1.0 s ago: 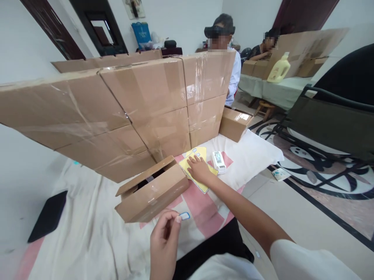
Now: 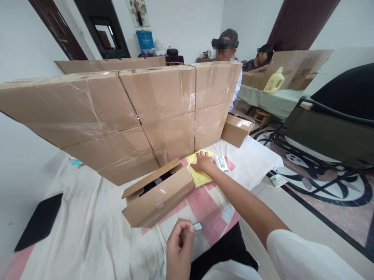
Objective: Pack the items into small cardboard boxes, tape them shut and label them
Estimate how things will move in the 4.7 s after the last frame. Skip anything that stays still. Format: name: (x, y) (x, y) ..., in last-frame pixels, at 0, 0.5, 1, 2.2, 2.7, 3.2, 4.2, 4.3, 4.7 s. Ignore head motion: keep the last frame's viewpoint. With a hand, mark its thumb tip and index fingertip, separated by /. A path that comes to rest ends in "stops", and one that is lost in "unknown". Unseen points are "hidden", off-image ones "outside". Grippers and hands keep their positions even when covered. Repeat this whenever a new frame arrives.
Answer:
small cardboard box: (159, 195) (159, 195) (159, 195) (160, 186) (163, 186) (159, 186) (153, 193) (153, 194) (153, 197)
small blue-edged label: (197, 226) (197, 226) (185, 219) (169, 176) (172, 176) (173, 175) (182, 177) (180, 180) (177, 182)
left hand: (193, 223)/(193, 233) (192, 222)/(193, 232) (179, 223)/(184, 227) (156, 176)/(159, 182) (158, 178)/(156, 179) (165, 200)/(163, 182) (144, 208)/(149, 180) stops
right hand: (191, 164)/(198, 154) (191, 160)/(199, 152) (192, 215)/(189, 207) (173, 175)/(165, 175) (176, 175)/(168, 175) (178, 175)/(171, 174) (184, 173)/(185, 180) (183, 176)/(183, 183) (179, 179)/(179, 186)

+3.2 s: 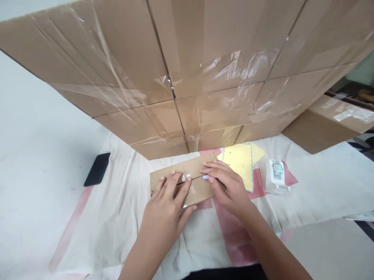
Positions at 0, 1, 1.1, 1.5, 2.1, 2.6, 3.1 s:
small cardboard box: (186, 182) (181, 182) (181, 183) (180, 186) (182, 185) (183, 185) (176, 184)
small blue-edged label: (205, 177) (214, 177) (212, 179) (207, 181) (208, 179) stops
left hand: (190, 201)/(190, 179) (167, 198)/(175, 171) (168, 199)/(176, 171) (168, 199)/(176, 171) (169, 198)/(178, 170) (169, 199)/(178, 170) (172, 199)/(175, 171)
right hand: (212, 178)/(203, 176) (218, 173)/(217, 181) (215, 176)/(214, 184) (210, 179)/(208, 185) (208, 179)/(209, 177) (213, 182)/(216, 181) (210, 182)/(213, 181)

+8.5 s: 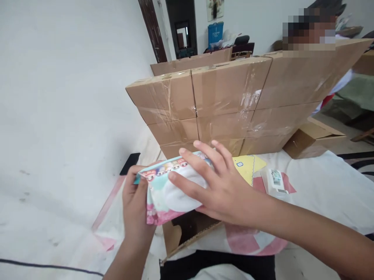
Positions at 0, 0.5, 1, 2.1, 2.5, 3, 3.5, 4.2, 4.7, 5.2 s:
small cardboard box: (187, 232) (187, 232) (178, 224) (194, 209) (201, 204) (204, 207) (204, 206) (205, 180) stops
pink and white wipes pack: (174, 189) (188, 184) (189, 186) (202, 180) (206, 178) stops
right hand: (193, 199)/(173, 180) (193, 216)/(189, 157) (195, 205)/(187, 167) unknown

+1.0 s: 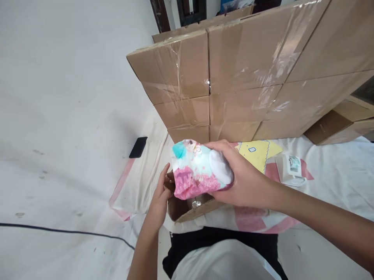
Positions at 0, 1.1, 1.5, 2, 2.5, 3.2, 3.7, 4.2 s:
small cardboard box: (193, 207) (207, 192) (215, 188) (218, 190) (217, 189) (217, 164) stops
pink and white wipes pack: (200, 170) (213, 164) (217, 162) stops
left hand: (175, 183)/(170, 164) (181, 182)/(183, 164) (184, 173)/(184, 163) (196, 182)/(196, 181) (226, 202)/(229, 181) (310, 221)/(323, 222) (304, 186)/(299, 157) (309, 185)/(299, 157)

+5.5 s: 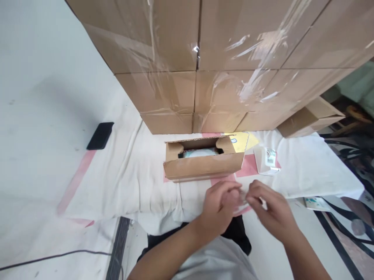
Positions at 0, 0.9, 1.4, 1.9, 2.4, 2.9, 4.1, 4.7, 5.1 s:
small cardboard box: (203, 159) (196, 154) (199, 156) (200, 158) (200, 160) (203, 158) (209, 157) stops
strip of clear tape: (243, 198) (196, 147) (204, 147) (205, 148) (210, 148) stops
small blue-edged label: (234, 141) (234, 141) (234, 141) (234, 141) (234, 141) (238, 135) (257, 142) (255, 137) (235, 146)
small white label: hidden hidden hidden hidden hidden hidden hidden (255, 143) (248, 147)
left hand: (238, 189)/(245, 186) (185, 158)/(188, 162) (198, 155)/(197, 155) (197, 150)/(190, 142) (195, 149)/(188, 142) (200, 146)/(192, 136) (256, 140)/(253, 149) (258, 137)/(247, 139) (234, 144)/(231, 144)
right hand: (248, 195)/(252, 204) (209, 153)/(200, 143) (208, 160)/(200, 148) (206, 161)/(200, 148) (239, 138)/(240, 141) (240, 133)/(242, 136) (262, 144)/(266, 140) (260, 144)/(257, 148) (251, 149)/(249, 151)

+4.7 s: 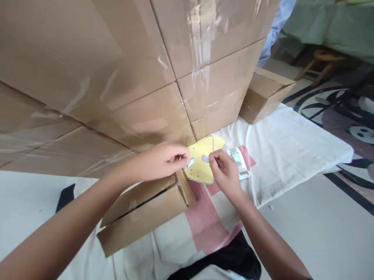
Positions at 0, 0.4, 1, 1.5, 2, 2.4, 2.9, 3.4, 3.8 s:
small cardboard box: (146, 210) (146, 210) (146, 210) (146, 210) (144, 217) (148, 207) (157, 200) (153, 202) (152, 202)
small blue-edged label: (191, 163) (201, 158) stops
small white label: (206, 159) (207, 160) (200, 175) (208, 177) (159, 181) (163, 188) (167, 186) stops
left hand: (192, 163)/(183, 169) (199, 157)/(195, 158) (194, 169)/(193, 166) (113, 219)/(115, 206) (121, 216)/(125, 208) (130, 205)/(137, 208) (138, 204)/(139, 205) (149, 236)/(143, 208) (150, 231)/(144, 208)
right hand: (211, 158)/(209, 164) (212, 161)/(210, 164) (210, 177)/(206, 179) (215, 180)/(211, 181) (168, 181)/(164, 183) (170, 186)/(165, 190) (174, 185)/(170, 188) stops

